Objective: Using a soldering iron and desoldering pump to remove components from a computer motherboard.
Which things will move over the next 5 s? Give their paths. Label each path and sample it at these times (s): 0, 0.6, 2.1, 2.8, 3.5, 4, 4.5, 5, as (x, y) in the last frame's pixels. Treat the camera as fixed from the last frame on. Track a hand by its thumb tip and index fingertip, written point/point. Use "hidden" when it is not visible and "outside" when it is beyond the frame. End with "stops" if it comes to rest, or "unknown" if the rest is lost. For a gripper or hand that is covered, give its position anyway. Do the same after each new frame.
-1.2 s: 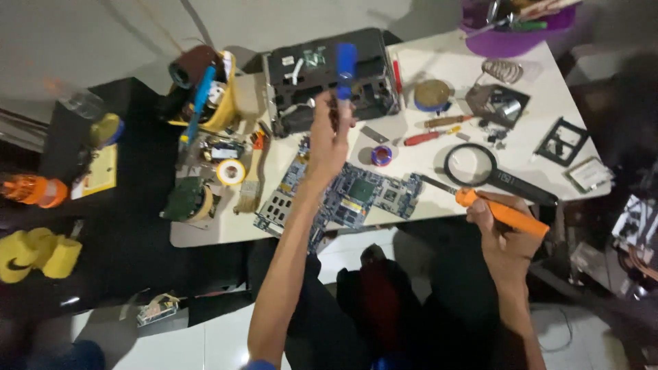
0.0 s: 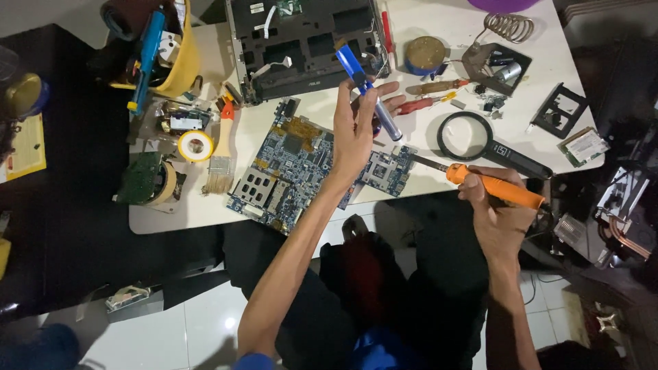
blue and silver desoldering pump: (369, 92) (375, 97) (384, 99) (386, 104) (342, 145) (346, 140) (354, 107) (354, 106)
left hand: (373, 95)/(373, 79) (378, 97)/(380, 84) (390, 101)/(393, 84) (388, 102)/(388, 90) (309, 105)/(332, 158) (335, 118)/(346, 132) (350, 97)/(356, 74) (350, 100)/(355, 83)

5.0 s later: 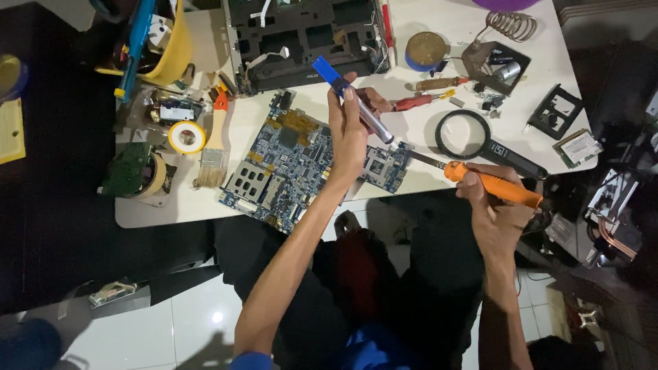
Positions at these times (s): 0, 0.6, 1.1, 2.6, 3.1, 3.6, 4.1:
orange-handled soldering iron: (475, 180) (475, 180) (474, 179) (466, 184) (448, 205) (454, 201) (458, 196)
right hand: (470, 177)/(473, 167) (468, 178)/(471, 168) (470, 178)/(472, 166) (456, 179)/(460, 171) (432, 202)/(440, 191) (440, 197)/(448, 188) (444, 189)/(452, 183)

